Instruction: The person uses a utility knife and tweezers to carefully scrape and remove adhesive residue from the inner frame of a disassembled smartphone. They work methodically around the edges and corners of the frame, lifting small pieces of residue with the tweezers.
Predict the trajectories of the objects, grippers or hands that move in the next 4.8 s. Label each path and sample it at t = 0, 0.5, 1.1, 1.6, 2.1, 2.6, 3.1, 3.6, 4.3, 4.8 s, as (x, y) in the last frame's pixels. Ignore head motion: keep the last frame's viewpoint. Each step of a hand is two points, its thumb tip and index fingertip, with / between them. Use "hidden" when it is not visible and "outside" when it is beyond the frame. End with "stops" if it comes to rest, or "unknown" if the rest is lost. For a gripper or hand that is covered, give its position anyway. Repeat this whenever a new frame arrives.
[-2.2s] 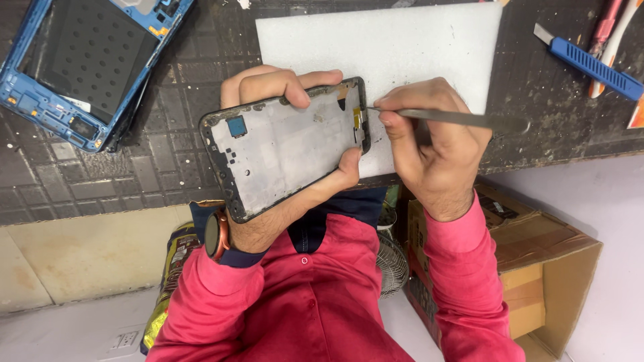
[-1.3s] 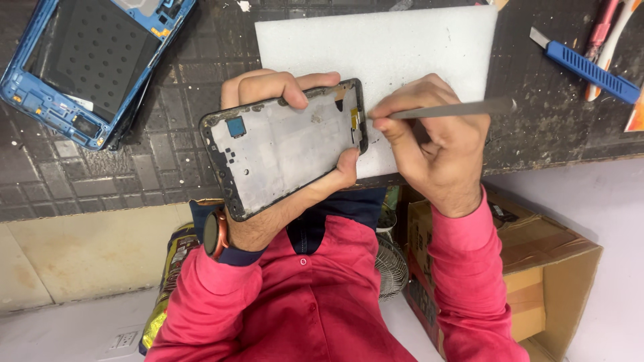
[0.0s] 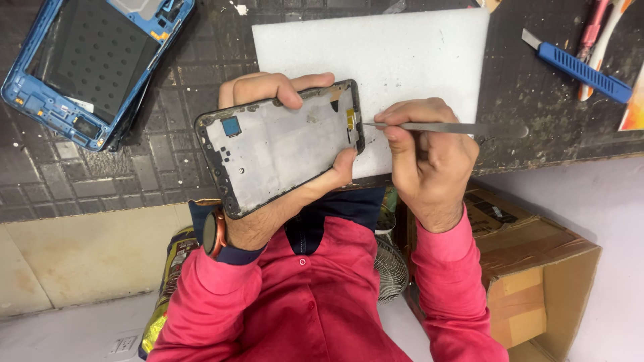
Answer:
black and silver phone frame: (280, 148) (272, 149) (283, 155) (293, 151) (295, 137) stops
metal tweezers: (446, 128) (497, 105) (581, 71) (539, 86) (496, 101) (451, 117) (447, 117) (450, 114) (445, 121) (446, 97)
white foam sheet: (370, 85) (398, 80) (424, 92) outside outside (630, 34) stops
left hand: (355, 153)/(293, 104) (355, 161)/(286, 109) (362, 167)/(301, 108) (362, 162)/(301, 101) (363, 151)/(305, 91) (363, 149)/(307, 95) (362, 152)/(316, 102) (361, 155)/(315, 103) (361, 151)/(312, 96) (363, 149)/(314, 98)
right hand: (386, 118)/(396, 114) (441, 105)/(445, 106) (486, 123)/(528, 131) outside unknown

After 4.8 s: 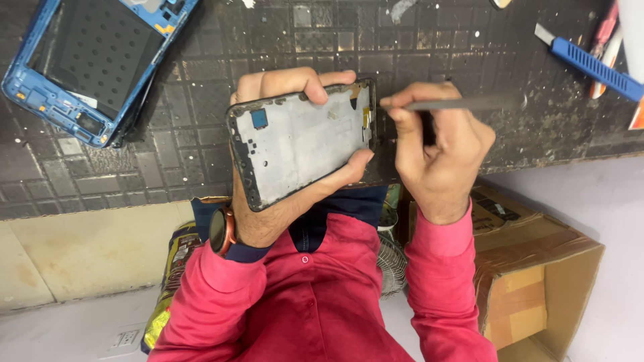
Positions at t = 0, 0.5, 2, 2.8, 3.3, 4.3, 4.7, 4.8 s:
black and silver phone frame: (303, 143) (304, 144) (297, 139) (319, 134) (322, 124) (344, 120) stops
metal tweezers: (453, 104) (466, 101) (395, 108) (403, 109) (479, 111) (447, 168) (433, 175) (431, 177)
left hand: (368, 154)/(320, 104) (368, 155)/(322, 107) (293, 145)/(257, 122) (335, 177)/(331, 90) (339, 168)/(349, 83) (336, 155)/(369, 64) stops
right hand: (398, 99)/(406, 103) (403, 98)/(412, 102) (332, 174)/(389, 141) (347, 165)/(388, 126) (403, 156)/(436, 127) (407, 126)/(428, 128) (401, 129)/(420, 136) (400, 131)/(417, 136)

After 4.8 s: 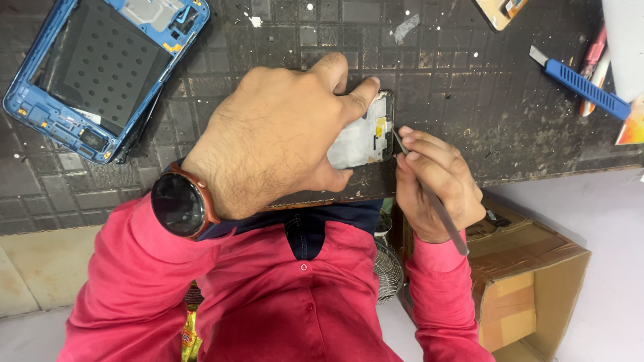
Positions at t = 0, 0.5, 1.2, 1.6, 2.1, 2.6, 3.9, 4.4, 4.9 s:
metal tweezers: (430, 193) (426, 196) (412, 189) (412, 191) (412, 191) (417, 187) (413, 209) (411, 212) (418, 216)
right hand: (399, 147)/(416, 154) (399, 150)/(416, 159) (399, 144)/(402, 151) (400, 144)/(401, 149) (398, 139)/(397, 145) (395, 138)/(405, 146) (397, 177)/(416, 185) (400, 185)/(410, 183) (403, 188)/(422, 195)

